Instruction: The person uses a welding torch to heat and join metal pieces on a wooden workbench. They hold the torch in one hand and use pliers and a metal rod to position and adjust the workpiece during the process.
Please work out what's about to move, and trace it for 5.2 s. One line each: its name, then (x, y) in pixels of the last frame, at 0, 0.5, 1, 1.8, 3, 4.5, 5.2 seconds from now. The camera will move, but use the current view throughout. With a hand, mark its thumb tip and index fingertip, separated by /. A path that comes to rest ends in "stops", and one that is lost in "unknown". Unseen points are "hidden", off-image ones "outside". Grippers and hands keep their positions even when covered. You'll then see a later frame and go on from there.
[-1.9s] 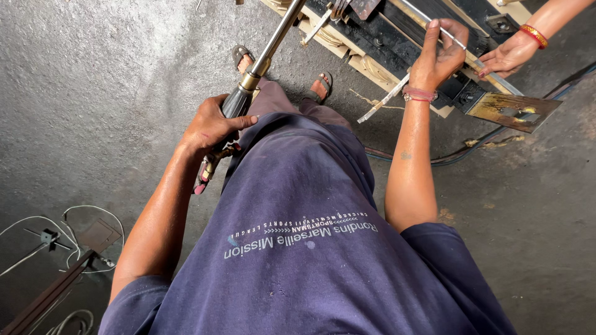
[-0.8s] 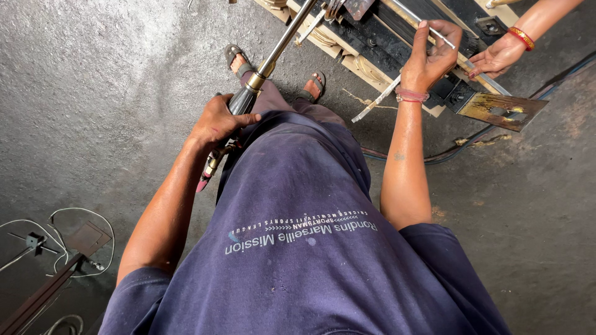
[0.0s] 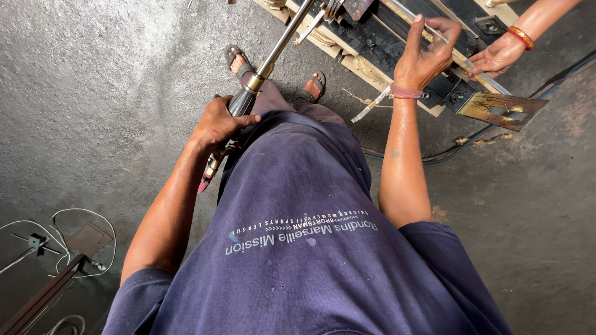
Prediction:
thin metal filler rod: (420, 20) (416, 19) (415, 15) (409, 15) (410, 17) (403, 12) (401, 14)
right hand: (422, 20)/(427, 28) (414, 15)/(421, 21) (409, 10)/(416, 19) (404, 12)/(410, 19) (402, 11)/(407, 20) (395, 8)/(402, 14) (393, 10)/(398, 14)

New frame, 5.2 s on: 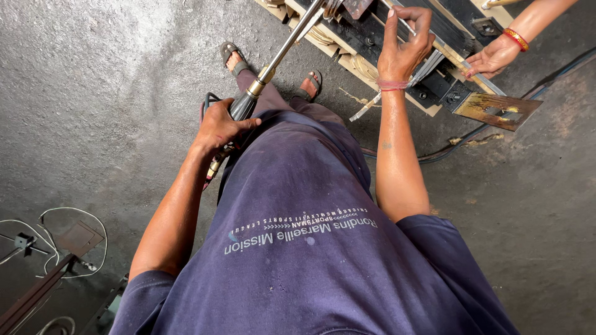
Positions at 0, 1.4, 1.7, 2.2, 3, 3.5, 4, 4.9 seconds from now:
thin metal filler rod: (399, 17) (393, 12) (391, 11) (396, 9) (396, 6) (397, 4) (399, 5) (394, 6)
right hand: (392, 13)/(397, 17) (387, 9)/(393, 13) (385, 8)/(392, 11) (387, 7)/(393, 11) (388, 3)/(395, 8) outside/(393, 1) outside/(393, 3) outside/(388, 0)

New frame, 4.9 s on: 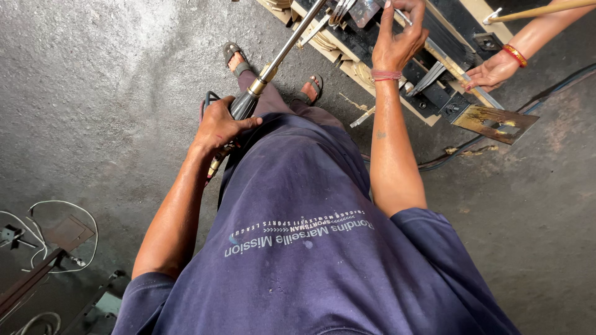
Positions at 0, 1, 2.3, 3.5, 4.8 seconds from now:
thin metal filler rod: (398, 11) (405, 12) (411, 21) (411, 26) (412, 21)
right hand: (386, 4)/(393, 6) (396, 5)/(400, 11) (405, 13)/(412, 20) (410, 19)/(415, 27) (407, 15)/(414, 22)

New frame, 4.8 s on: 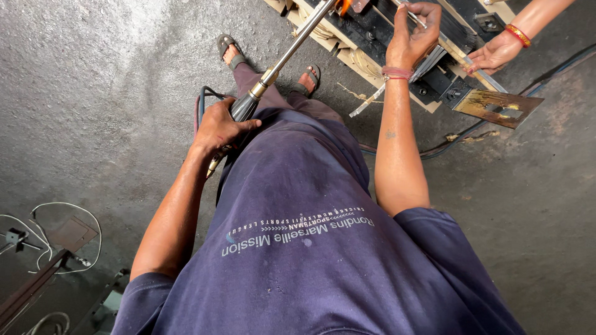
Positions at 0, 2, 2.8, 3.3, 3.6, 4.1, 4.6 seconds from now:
gas welding torch: (258, 90) (128, 99) (144, 88) (146, 84) (147, 80) (175, 88) (217, 98)
thin metal filler rod: (410, 14) hidden hidden hidden hidden outside (401, 44)
left hand: (261, 127)/(242, 110) (168, 118)/(154, 115) (171, 112)/(157, 114) (171, 109)/(156, 108) (171, 103)/(160, 103) (190, 112)/(175, 104) (222, 125)/(205, 118)
right hand: (405, 8)/(411, 16) outside unknown

